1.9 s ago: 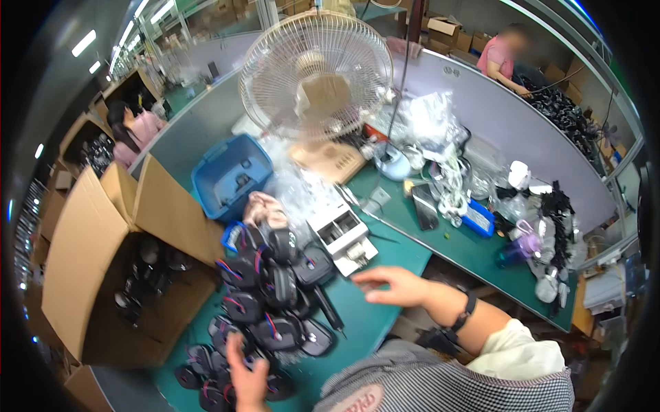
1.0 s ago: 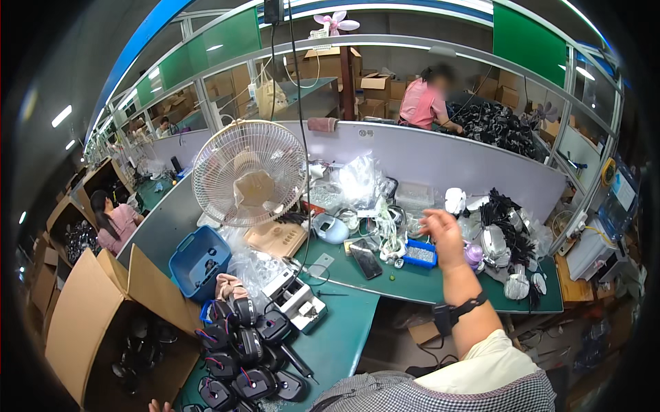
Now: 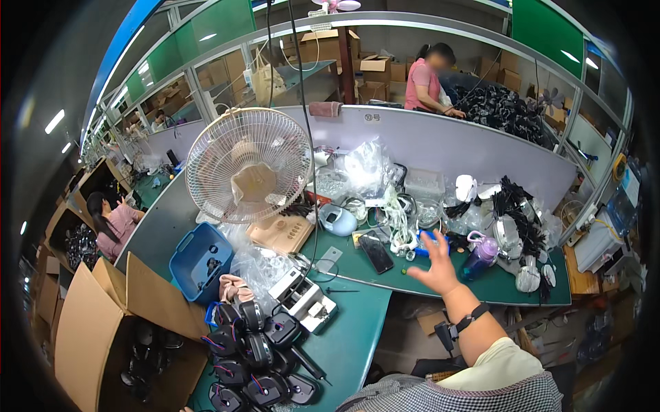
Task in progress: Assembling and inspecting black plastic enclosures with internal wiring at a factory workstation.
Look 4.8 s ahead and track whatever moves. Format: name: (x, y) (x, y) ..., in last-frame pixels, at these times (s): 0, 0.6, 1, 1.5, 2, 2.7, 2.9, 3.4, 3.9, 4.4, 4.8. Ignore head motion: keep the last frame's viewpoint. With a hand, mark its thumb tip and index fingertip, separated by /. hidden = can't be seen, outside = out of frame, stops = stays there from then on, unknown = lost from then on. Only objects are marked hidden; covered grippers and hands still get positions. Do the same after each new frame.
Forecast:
small white-backed lamp module with wires: hidden hidden hidden hidden hidden (180, 331) (181, 337) (168, 387) outside (304, 379) (338, 324)
left hand: (226, 411)/(185, 411) outside outside/(213, 409) outside outside (171, 350)/(170, 351) (175, 346)/(178, 346) (137, 373)/(144, 373) outside outside outside
right hand: (411, 276)/(423, 236) (554, 79)/(599, 83) (389, 247)/(395, 209) (331, 402)/(313, 399) (299, 398)/(286, 395) (324, 368)/(317, 361) (331, 364)/(326, 358) (287, 384)/(284, 381) outside (308, 397)/(300, 396) (343, 340)/(332, 341)

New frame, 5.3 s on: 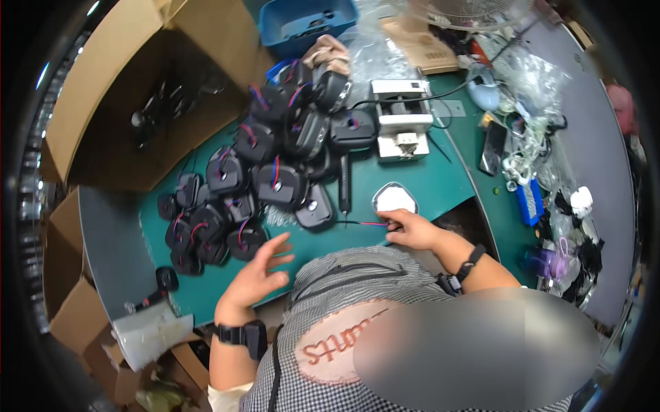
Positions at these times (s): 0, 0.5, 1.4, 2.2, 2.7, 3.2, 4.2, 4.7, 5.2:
left hand: (282, 279)/(286, 240) (300, 301)/(315, 277) (291, 267)/(313, 237) (296, 277)/(311, 252) (297, 281)/(311, 259) (309, 295)/(321, 285) (243, 220)/(200, 193) (255, 234)/(215, 207) (223, 239)/(172, 214)
right hand: (390, 237)/(379, 220) (382, 310)/(365, 272) (383, 306)/(376, 276) (360, 290)/(342, 271) (363, 290)/(348, 273) (357, 296)/(350, 296) (368, 206)/(384, 155) (364, 239)/(378, 193) (367, 241)/(387, 183)

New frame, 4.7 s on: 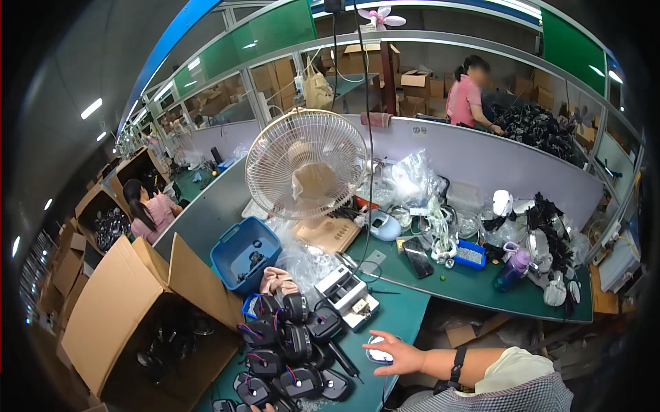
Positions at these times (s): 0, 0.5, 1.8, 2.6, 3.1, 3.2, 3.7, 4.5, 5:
left hand: outside/(267, 404) outside (271, 409)/outside outside (202, 395)/(192, 392) (191, 373)/(190, 374) (201, 317)/(205, 321) (163, 378)/(163, 383) (176, 403)/(179, 405)
right hand: (376, 375)/(364, 346) (373, 372)/(359, 337) (475, 174)/(565, 124) (346, 336)/(340, 334) (337, 366)/(332, 361) (343, 365)/(340, 360) (364, 372)/(367, 365) (392, 374)/(390, 366) (412, 348)/(407, 340)

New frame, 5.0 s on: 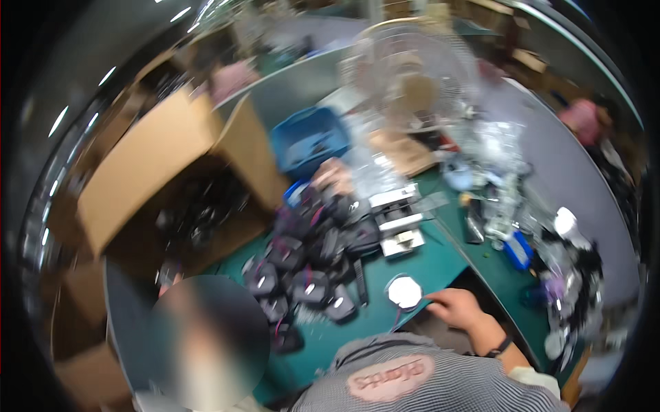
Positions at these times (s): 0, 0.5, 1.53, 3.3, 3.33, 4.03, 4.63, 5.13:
large white-backed lamp module with wires: (168, 276) (173, 279) (194, 311) (310, 337) (318, 336) (341, 342) (305, 340) (291, 350)
small silver-backed lamp module with wires: hidden (213, 264) (215, 269) (231, 265) stops
left hand: (174, 271)/(177, 273) (178, 286)/(162, 292) (183, 314)/(178, 315) (303, 340)/(295, 328) (312, 339)/(304, 327) (334, 343)/(327, 336) (192, 349)/(191, 347) (209, 381)/(205, 377)
right hand: (431, 309)/(430, 298) (417, 301)/(413, 291) (229, 275)/(225, 266) (364, 322)/(354, 315) (373, 323)/(363, 316) (371, 338)/(363, 342) (324, 333)/(329, 331) (314, 351)/(315, 346)

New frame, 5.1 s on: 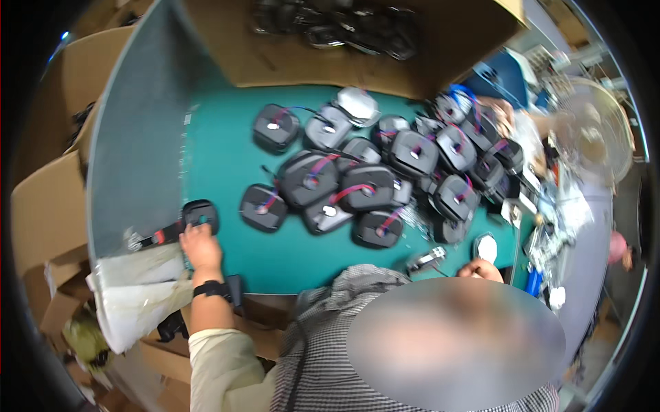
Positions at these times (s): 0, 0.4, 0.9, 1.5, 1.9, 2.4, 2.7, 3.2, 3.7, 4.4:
large white-backed lamp module with wires: (426, 261) (411, 262) (400, 262) (403, 259) (403, 259) (403, 259) (403, 259) (403, 259) hidden hidden
black plastic enclosure shell with center hole: (200, 216) (216, 221) (263, 227) (398, 222) (410, 194) (431, 138) hidden hidden hidden (467, 248)
left hand: (210, 235)/(205, 228) (229, 237)/(217, 229) (288, 251)/(270, 241) (398, 264)/(396, 236) (398, 229)/(379, 210) (450, 220)/(427, 186) (407, 244)/(382, 209) (394, 211)/(379, 188) (492, 243)/(480, 232) (473, 262)/(468, 225)
right hand: (472, 279)/(465, 272) (447, 282)/(440, 280) (437, 289)/(441, 258) (450, 339)/(433, 324) (424, 310)/(410, 305) (456, 291)/(455, 274) (452, 298)/(448, 281) (436, 292)/(428, 278) (485, 288)/(508, 249) (475, 283)/(474, 257)

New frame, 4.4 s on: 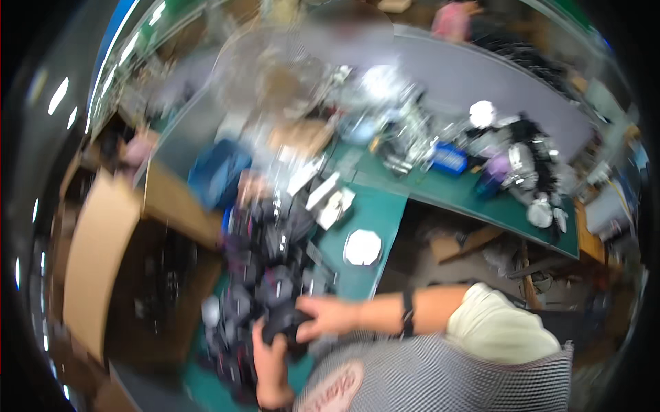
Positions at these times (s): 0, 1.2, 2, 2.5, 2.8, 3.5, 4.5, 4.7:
large white-backed lamp module with wires: hidden (317, 334) (328, 323) (328, 333) (327, 338) (324, 338) (333, 328) (318, 322)
black plastic enclosure shell with center hole: (284, 324) (267, 401) (283, 362) (302, 337) (296, 335) (316, 337) (343, 339) (328, 335)
left hand: (280, 336)/(266, 318) (252, 411)/(254, 403) (265, 372)/(265, 363) (280, 342)/(288, 330) (276, 342)/(282, 335) (295, 341)/(303, 334) (335, 344)/(328, 340) (316, 344)/(306, 334)
right hand: (300, 340)/(300, 316) (327, 350)/(330, 348) (301, 338)/(303, 340) (331, 331)/(327, 332) (322, 333)/(321, 335) (317, 313)/(310, 309) (331, 320)/(335, 322) (315, 312)/(316, 317)

